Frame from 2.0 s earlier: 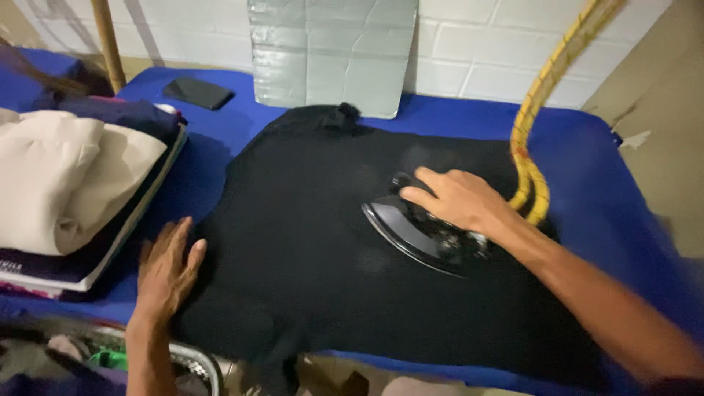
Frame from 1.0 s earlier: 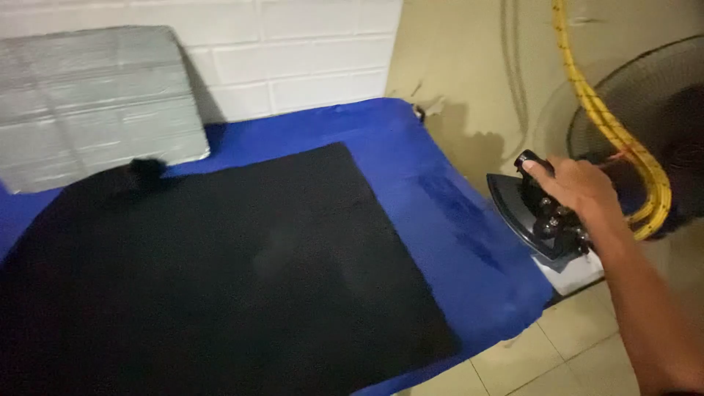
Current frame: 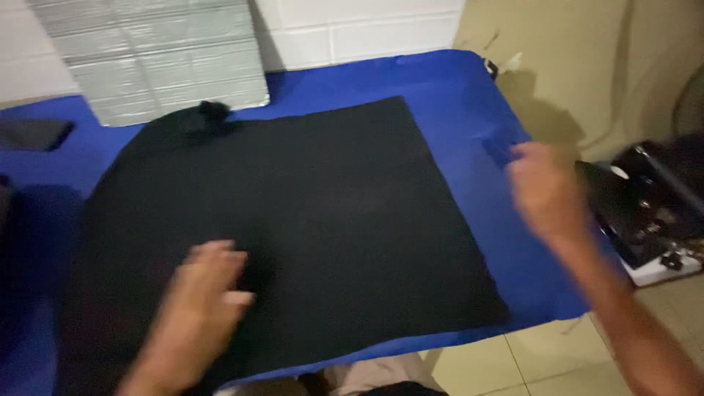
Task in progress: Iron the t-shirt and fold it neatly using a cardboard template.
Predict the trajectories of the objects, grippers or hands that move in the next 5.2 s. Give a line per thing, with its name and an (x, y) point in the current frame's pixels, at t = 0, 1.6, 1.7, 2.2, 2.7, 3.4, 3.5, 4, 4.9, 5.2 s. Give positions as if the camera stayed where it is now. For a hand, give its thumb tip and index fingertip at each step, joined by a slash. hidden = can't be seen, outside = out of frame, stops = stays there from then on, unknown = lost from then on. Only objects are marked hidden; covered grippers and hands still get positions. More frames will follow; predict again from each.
grey cardboard template: (160, 55) (160, 55) (160, 55) (160, 55) (174, 42) (242, 212) (244, 240) (220, 233) (209, 236) (209, 236)
left hand: (236, 302)/(235, 261) (337, 290)/(340, 257) (291, 271)/(296, 243) (155, 228)/(150, 200) (160, 229)/(152, 200) (9, 233)/(6, 204) (85, 257)/(87, 228) (138, 276)/(135, 243) outside outside
right hand: (521, 168)/(523, 168) (308, 185)/(294, 155) (311, 205)/(291, 175) (223, 239)/(198, 217) (236, 49)/(256, 35) (324, 195)/(326, 172) (318, 217)/(324, 181) (296, 222)/(293, 200) (346, 217)/(336, 199) (371, 235)/(358, 207)

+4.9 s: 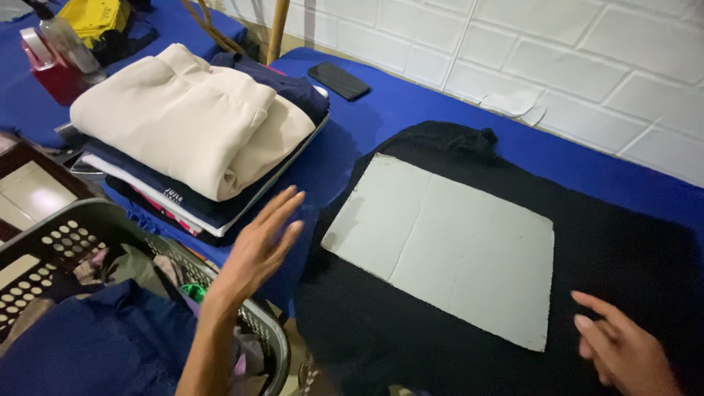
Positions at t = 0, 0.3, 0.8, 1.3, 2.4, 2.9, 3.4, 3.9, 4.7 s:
black t-shirt: (512, 280) (512, 280) (512, 280) (512, 280) (487, 295) (543, 282) (512, 264) (534, 265) (534, 265)
grey cardboard template: (445, 249) (445, 249) (440, 244) (439, 239) (465, 206) stops
left hand: (300, 229)/(306, 195) (254, 296)/(263, 274) (266, 330)/(268, 304) (272, 333)/(272, 308) (215, 386)/(223, 358) (422, 193)/(411, 172) (518, 290)/(529, 268) (523, 280)/(531, 271) (375, 227)/(384, 196)
right hand: (581, 322)/(573, 295) (601, 360)/(597, 321) (400, 248)/(399, 209) (387, 240)/(386, 207) outside outside/(692, 343) outside outside (694, 372)/(681, 331)

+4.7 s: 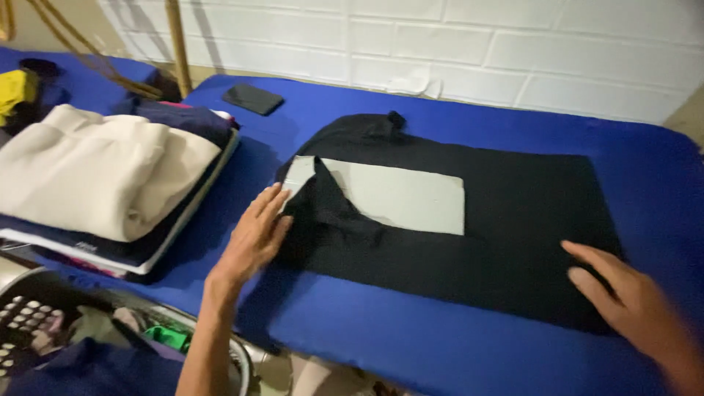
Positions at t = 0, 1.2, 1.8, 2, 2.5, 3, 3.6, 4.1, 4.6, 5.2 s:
left hand: (289, 222)/(289, 193) (298, 198)/(302, 189) (316, 166)/(316, 164) (318, 166)/(319, 168) (297, 160)/(301, 154) (295, 192)/(299, 181) (307, 181)/(309, 177) (322, 215)/(327, 192) (388, 205)/(393, 184) (386, 206)/(389, 186)
right hand: (574, 275)/(563, 243) (376, 195)/(387, 189) (386, 190)/(387, 192) (372, 200)/(386, 191) (371, 196)/(365, 185) (355, 199)/(348, 190) (359, 199)/(358, 182) (346, 234)/(337, 207) (424, 224)/(417, 204) (422, 222)/(416, 200)

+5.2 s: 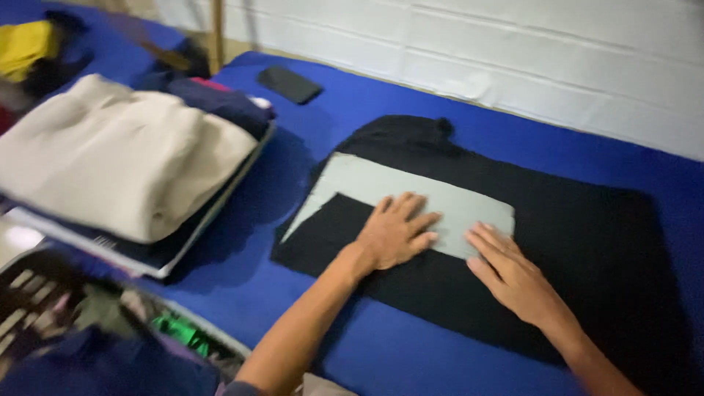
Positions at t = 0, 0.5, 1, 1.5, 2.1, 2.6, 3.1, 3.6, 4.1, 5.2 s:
black t-shirt: (479, 247) (479, 247) (479, 247) (479, 247) (478, 254) (470, 287) (481, 277) (471, 276) (472, 277) (461, 268)
left hand: (433, 238)/(438, 215) (438, 246)/(445, 223) (431, 194)/(440, 166) (403, 140)/(408, 118) (386, 137)/(381, 132) (343, 219)/(354, 212) (339, 228)/(345, 217) (341, 184)/(336, 170) (333, 165)/(344, 153) (364, 249)/(368, 215)
right hand: (472, 263)/(466, 235) (632, 337)/(637, 297) (669, 273)/(666, 240) (634, 206)/(626, 184) (672, 236)/(673, 225) (684, 304)/(666, 289) (438, 265)/(434, 241) (416, 188)/(407, 181) (432, 177)/(438, 149) (471, 242)/(459, 207)

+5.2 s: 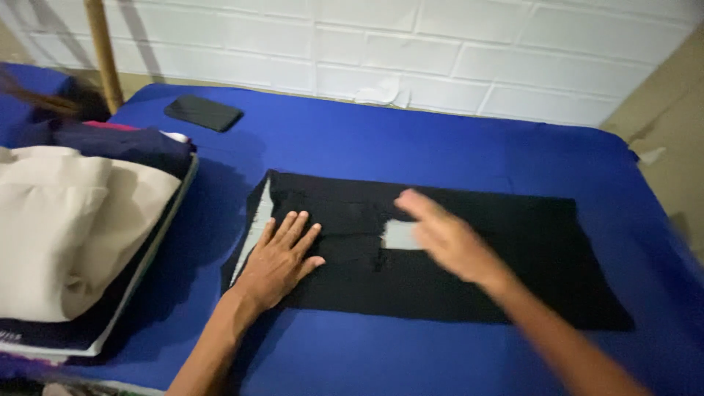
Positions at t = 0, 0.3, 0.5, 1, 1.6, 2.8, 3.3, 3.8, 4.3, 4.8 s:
grey cardboard template: (396, 234) (396, 234) (396, 234) (396, 234) (396, 234) (443, 251) (298, 222) (227, 199) (97, 157) (134, 195)
left hand: (322, 260)/(319, 226) (400, 248)/(398, 211) (438, 256)/(435, 223) (442, 256)/(440, 231) (484, 267)/(483, 239) (312, 229)/(303, 225) (294, 213)/(286, 218) (154, 143)/(144, 153) outside (329, 249)/(333, 241)
right hand: (418, 228)/(400, 199) (549, 236)/(555, 209) (561, 237)/(567, 216) (582, 239)/(595, 243) (645, 247)/(666, 237) (507, 254)/(496, 222) (503, 265)/(498, 233) (503, 269)/(498, 234) (507, 270)/(501, 234) (390, 257)/(381, 231)

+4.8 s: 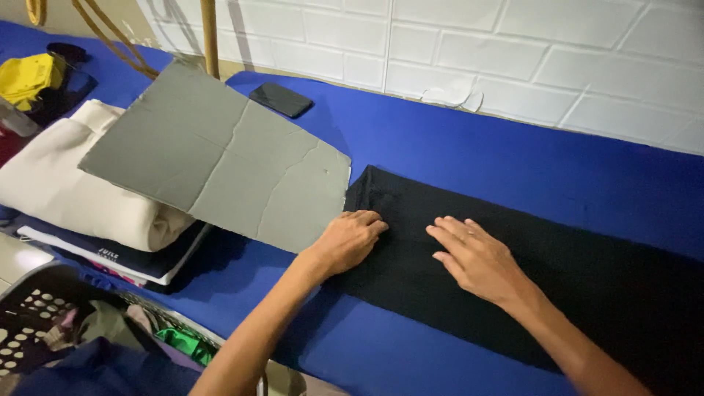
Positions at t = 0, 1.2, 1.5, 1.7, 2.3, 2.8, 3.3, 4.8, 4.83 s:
grey cardboard template: (225, 160) (225, 160) (225, 160) (225, 160) (225, 160) (232, 156) (183, 114) (436, 252) (435, 253)
left hand: (376, 237)/(381, 231) (389, 184)/(385, 170) (354, 182)/(360, 159) (348, 272)/(344, 232) (164, 173)/(143, 142) (138, 143)/(114, 117) outside (335, 259)/(339, 241) (336, 261)/(339, 240)
right hand: (435, 256)/(430, 229) (428, 243)/(422, 213) (429, 241)/(423, 208) (393, 279)/(373, 244) (344, 319)/(324, 281) (342, 318)/(317, 286) (339, 310)/(319, 275) outside outside

